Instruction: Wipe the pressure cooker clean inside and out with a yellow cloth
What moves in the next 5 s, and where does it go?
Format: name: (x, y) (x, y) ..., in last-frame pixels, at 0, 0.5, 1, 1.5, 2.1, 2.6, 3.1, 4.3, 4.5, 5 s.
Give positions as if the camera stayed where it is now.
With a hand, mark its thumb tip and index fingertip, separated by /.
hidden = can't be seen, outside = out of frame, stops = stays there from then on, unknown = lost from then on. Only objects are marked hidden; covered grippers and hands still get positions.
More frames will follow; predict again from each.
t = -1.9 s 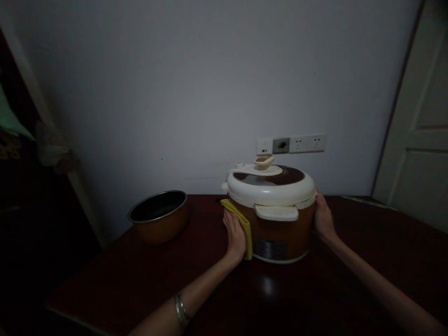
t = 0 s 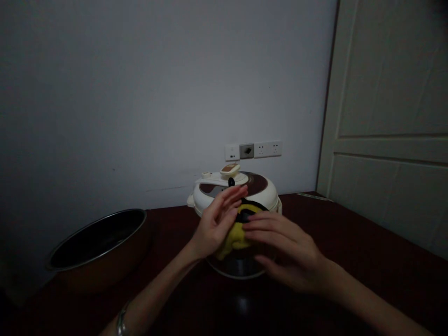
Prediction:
yellow and gray cloth: (237, 231) (239, 225) (248, 219) (251, 222) (252, 255) (252, 290) (244, 255) (242, 255) (257, 260) (288, 288)
left hand: (235, 212)/(243, 190) (235, 250)/(243, 226) (248, 242)/(256, 228) (245, 241)/(253, 228) (240, 265)/(248, 254) (237, 282)/(236, 265) (229, 247)/(227, 242) (227, 250)/(220, 254) (241, 260)/(232, 265) (278, 298)/(273, 288)
right hand: (261, 251)/(247, 234) (251, 243)/(238, 233) (264, 234)/(251, 230) (267, 238)/(252, 233) (270, 270)/(252, 246) (264, 288)/(261, 271) (261, 243)/(265, 233) (269, 243)/(278, 241) (283, 248)/(291, 244) (282, 298)/(276, 268)

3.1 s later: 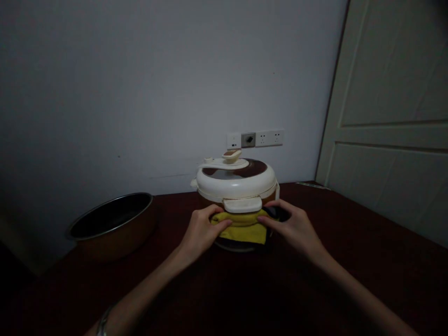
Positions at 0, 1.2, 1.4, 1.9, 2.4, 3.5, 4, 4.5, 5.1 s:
yellow and gray cloth: (242, 227) (241, 225) (253, 229) (279, 248) (297, 175) (271, 207) (246, 207) (232, 203) (261, 245)
left hand: (229, 220)/(227, 216) (227, 221)/(221, 225) (239, 229)/(231, 233) (270, 254)/(266, 247) (196, 179)/(198, 173) unknown
right hand: (258, 216)/(262, 209) (265, 216)/(273, 214) (277, 219)/(285, 216) (273, 255)/(270, 235) (297, 172)/(306, 159) (265, 219)/(269, 197) (254, 225)/(237, 211) (225, 229)/(212, 221) (264, 252)/(262, 226)

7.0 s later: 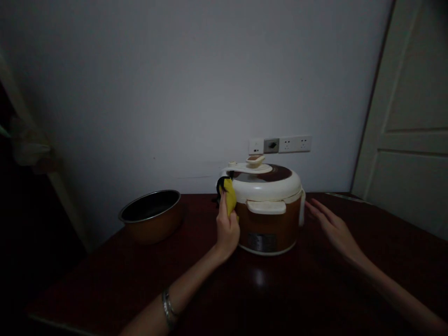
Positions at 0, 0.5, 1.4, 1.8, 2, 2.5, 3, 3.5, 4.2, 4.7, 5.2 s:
yellow and gray cloth: (227, 194) (241, 213) (219, 264) (223, 238) (230, 247) (253, 267) (289, 262) (302, 247) (298, 268) (292, 273) (320, 294)
left hand: (232, 211)/(226, 191) (234, 224)/(240, 205) (219, 250)/(215, 254) (224, 231)/(219, 234) (228, 237)/(222, 242) (249, 256)/(249, 265) (293, 267)/(290, 277) (263, 209)/(256, 227) (286, 261)/(293, 259) (284, 248)/(293, 258) (306, 245)/(303, 266)
right hand: (313, 208)/(309, 198) (317, 207)/(313, 197) (229, 264)/(226, 272) (235, 261)/(231, 261) (252, 263)/(248, 263) (265, 269)/(265, 264) (298, 261)/(301, 260) (312, 244)/(312, 243) (308, 255)/(303, 243) (314, 269)/(294, 238) (324, 278)/(311, 274)

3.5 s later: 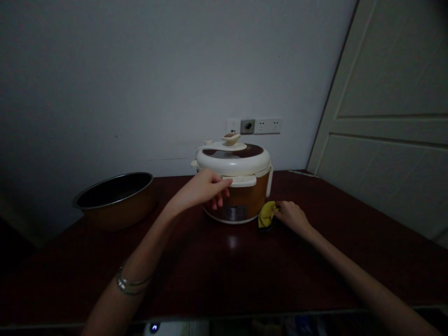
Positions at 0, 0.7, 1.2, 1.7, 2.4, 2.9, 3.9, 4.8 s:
yellow and gray cloth: (267, 215) (262, 229) (257, 234) (276, 245) (275, 170) (252, 201) (234, 209) (210, 190)
left hand: (235, 182)/(229, 200) (253, 226)/(258, 224) (252, 216)/(259, 222) (269, 211)/(266, 227) (233, 189)/(237, 183) (227, 184)/(233, 183) (201, 161)/(209, 166) (194, 165)/(189, 173)
right hand: (274, 211)/(274, 210) (270, 218)/(268, 210) (274, 228)/(260, 206) (280, 233)/(271, 232) (270, 194)/(269, 176) (260, 215)/(246, 217) (230, 224)/(225, 220) (208, 207)/(200, 199)

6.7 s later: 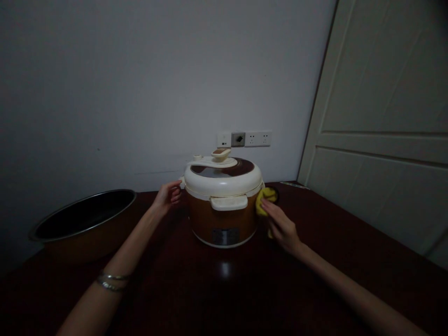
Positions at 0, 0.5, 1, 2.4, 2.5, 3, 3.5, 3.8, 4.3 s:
yellow and gray cloth: (265, 202) (263, 188) (269, 192) (261, 207) (258, 207) (259, 205) (262, 205) (266, 200) (218, 274)
left hand: (182, 182)/(176, 190) (182, 182)/(176, 191) (182, 182)/(177, 191) (183, 181)/(178, 189) (183, 181)/(178, 189) (183, 181)/(177, 191) (183, 181)/(176, 192) (183, 181)/(176, 193) (180, 209)/(186, 220)
right hand: (266, 220)/(258, 207) (264, 187)/(265, 176) (271, 191)/(269, 179) (259, 212)/(253, 191) (255, 217)/(249, 195) (260, 214)/(258, 191) (264, 201)/(260, 182) (268, 189)/(259, 180) (228, 267)/(221, 267)

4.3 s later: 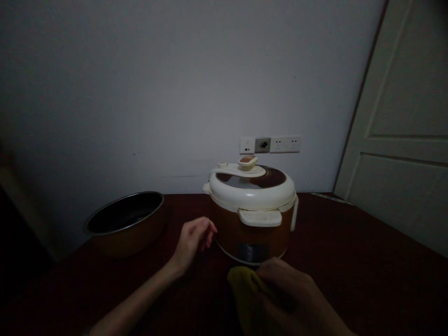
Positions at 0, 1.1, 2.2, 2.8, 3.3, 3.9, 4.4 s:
yellow and gray cloth: (251, 299) (204, 209) (215, 243) (213, 242) (253, 288) (300, 273) (296, 235)
left hand: (208, 219)/(213, 230) (205, 200)/(208, 200) (210, 244)/(217, 232) (217, 232)/(216, 233) (251, 270)/(250, 273) (276, 270)/(279, 267) (205, 213)/(208, 212)
right hand: (262, 293)/(253, 291) (311, 240)/(308, 218) (318, 245)/(311, 222) (316, 254)/(305, 234) (299, 270)/(285, 248) (310, 275)/(296, 258) (294, 229)/(288, 228)

